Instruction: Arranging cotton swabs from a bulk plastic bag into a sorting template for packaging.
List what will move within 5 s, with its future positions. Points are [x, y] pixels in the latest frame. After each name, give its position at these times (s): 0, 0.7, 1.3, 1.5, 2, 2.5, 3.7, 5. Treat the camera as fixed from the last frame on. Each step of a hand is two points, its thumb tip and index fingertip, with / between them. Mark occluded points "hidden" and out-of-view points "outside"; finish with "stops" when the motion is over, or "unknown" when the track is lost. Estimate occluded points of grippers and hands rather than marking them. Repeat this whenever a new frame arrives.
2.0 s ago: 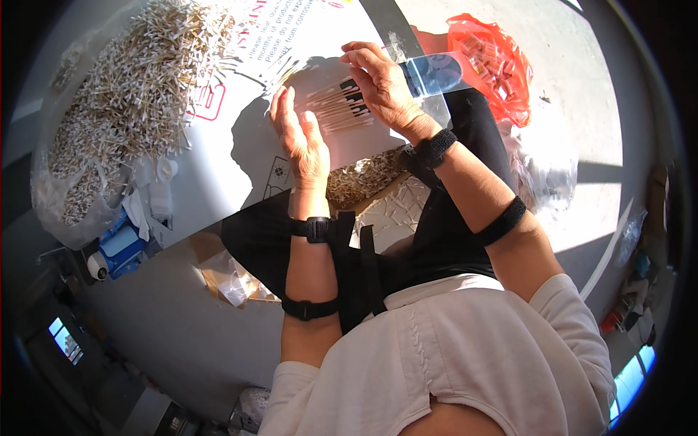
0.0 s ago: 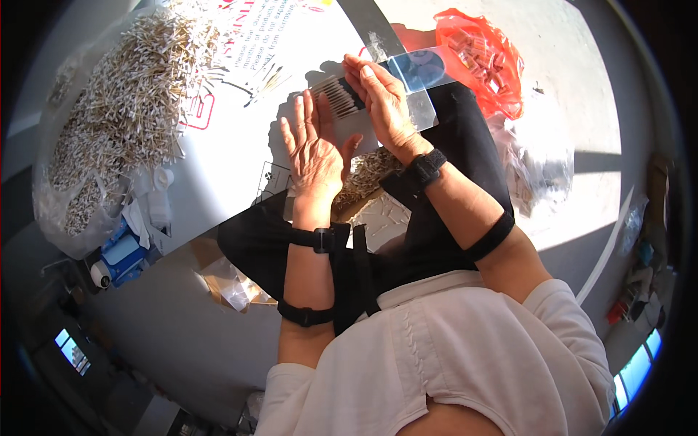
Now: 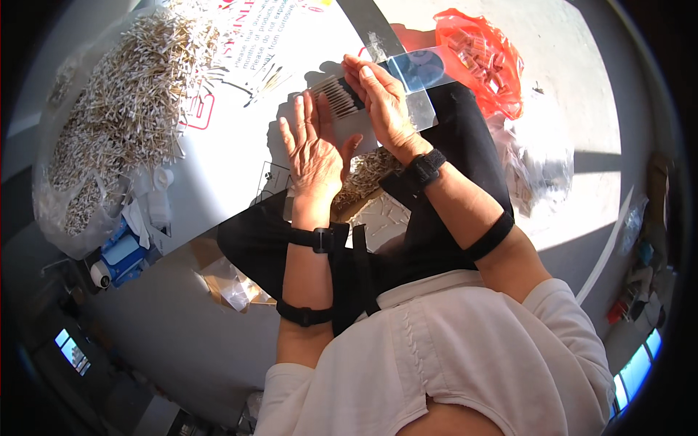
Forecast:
left hand: [356, 133]/[319, 94] [267, 106]/[261, 85] [345, 139]/[299, 103] [352, 123]/[306, 83] [361, 123]/[318, 84] [364, 121]/[318, 85] stops
right hand: [365, 67]/[347, 57] [354, 63]/[341, 53] [369, 122]/[368, 122] [369, 122]/[367, 121] [361, 103]/[356, 99] [360, 100]/[355, 95] [356, 98]/[351, 92] [347, 82]/[341, 77]

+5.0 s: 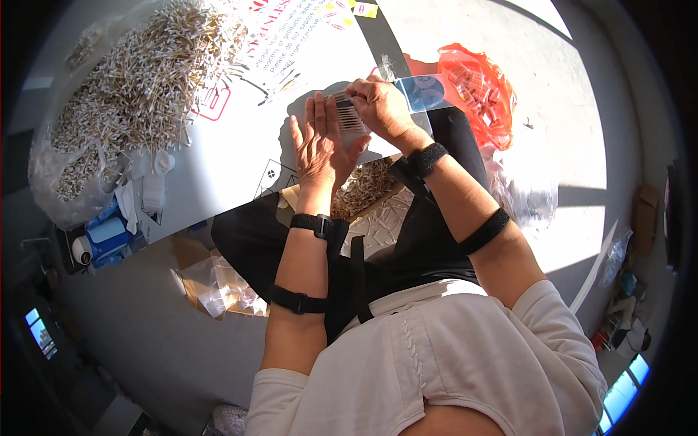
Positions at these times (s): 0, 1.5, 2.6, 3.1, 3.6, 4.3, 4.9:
left hand: [369, 137]/[329, 96] [352, 139]/[331, 98] [356, 134]/[331, 96] [334, 130]/[328, 111] [330, 121]/[331, 114] [327, 151]/[324, 146] [290, 103]/[291, 96]
right hand: [355, 97]/[350, 93] [366, 133]/[350, 107] [363, 123]/[354, 97] [369, 127]/[368, 115] [360, 131]/[355, 122] [360, 126]/[357, 118] [368, 133]/[373, 130]

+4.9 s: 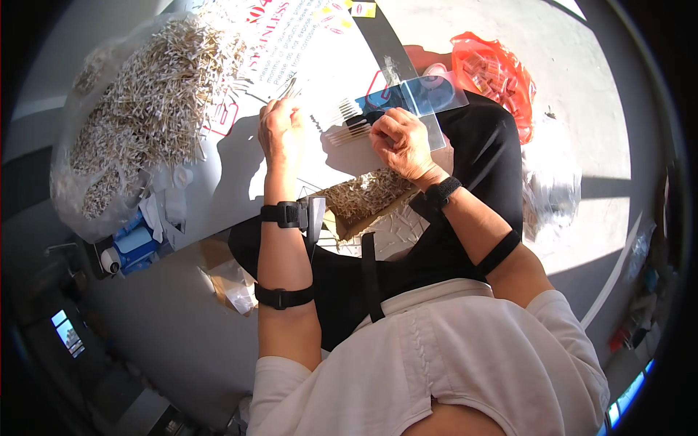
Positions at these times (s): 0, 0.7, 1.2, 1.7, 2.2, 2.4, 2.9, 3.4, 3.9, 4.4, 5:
row of cotton swabs: [346, 122] [345, 122] [348, 120] [350, 120] [351, 118] [351, 117] [372, 109] [390, 103] [394, 102] [399, 104] [404, 101]
small clear plastic pouch: [435, 94] [435, 94] [435, 94] [435, 88] [439, 86] [436, 84] [437, 82] [427, 82] [428, 82] [424, 86] [429, 87]
left hand: [296, 113]/[295, 106] [328, 115]/[326, 100] [355, 143]/[328, 108] [368, 145]/[331, 105] unknown
right hand: [376, 138]/[380, 135] [375, 137]/[376, 126] [371, 135]/[352, 91] [398, 121]/[400, 103] [406, 103]/[412, 102] [398, 104]/[403, 109] [399, 99]/[403, 99] [410, 100]/[418, 99] stops

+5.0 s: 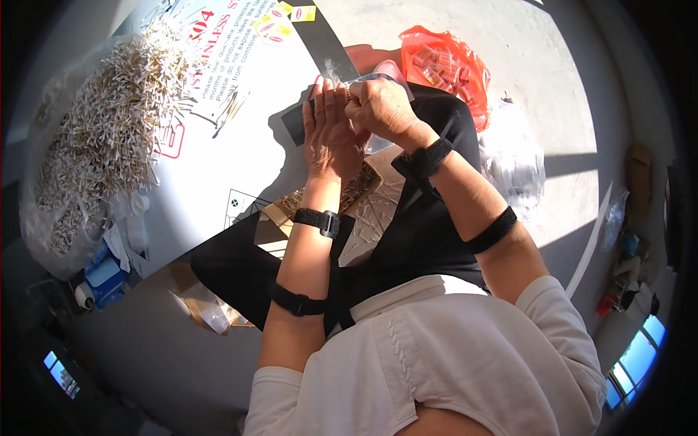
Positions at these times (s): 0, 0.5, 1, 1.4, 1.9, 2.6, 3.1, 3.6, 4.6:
left hand: [368, 122]/[335, 82] [350, 125]/[301, 97] [355, 130]/[313, 94] [365, 129]/[330, 90] [351, 132]/[314, 96] [351, 131]/[312, 97] [350, 130]/[315, 95] [350, 128]/[317, 94] [300, 134]/[276, 105]
right hand: [352, 103]/[360, 105] [373, 98]/[383, 111] [362, 107]/[377, 115] [360, 109]/[375, 115] [359, 112]/[372, 116] [358, 111]/[371, 117] [358, 110]/[370, 115] [359, 109]/[372, 114] [374, 129]/[381, 126]

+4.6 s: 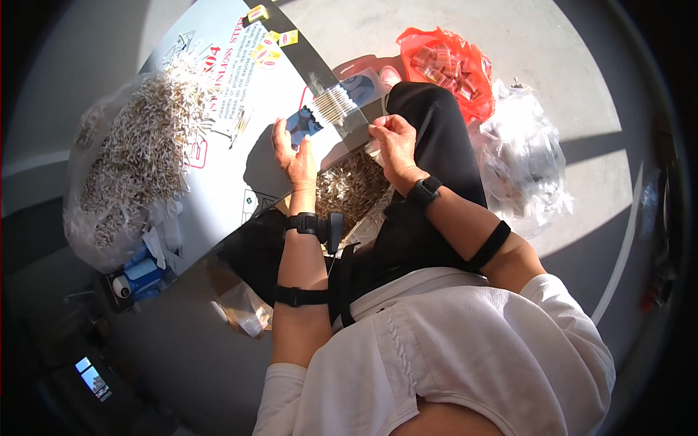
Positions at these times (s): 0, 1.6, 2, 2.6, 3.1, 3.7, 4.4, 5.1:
left hand: [307, 139]/[282, 116] [312, 145]/[294, 125] stops
right hand: [369, 127]/[374, 123] [361, 145]/[355, 125] [362, 150]/[352, 123] [352, 151]/[352, 120] [355, 150]/[352, 122] [355, 155]/[351, 125] [357, 153]/[353, 120] [361, 150]/[353, 118]

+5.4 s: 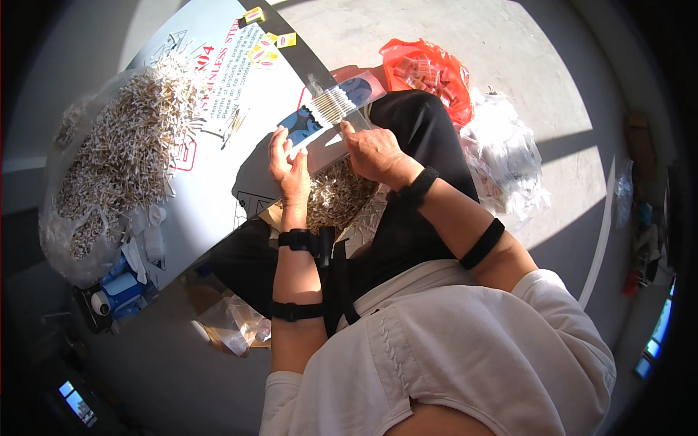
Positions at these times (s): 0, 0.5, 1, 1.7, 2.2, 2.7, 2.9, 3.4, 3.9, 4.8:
right hand: [355, 147]/[348, 125] [356, 150]/[353, 131] [360, 158]/[348, 128] [352, 154]/[343, 128] [357, 163]/[347, 130] [360, 165]/[351, 130] [359, 165]/[349, 131] [359, 163]/[351, 129] [339, 169]/[343, 165] [321, 187]/[327, 179]

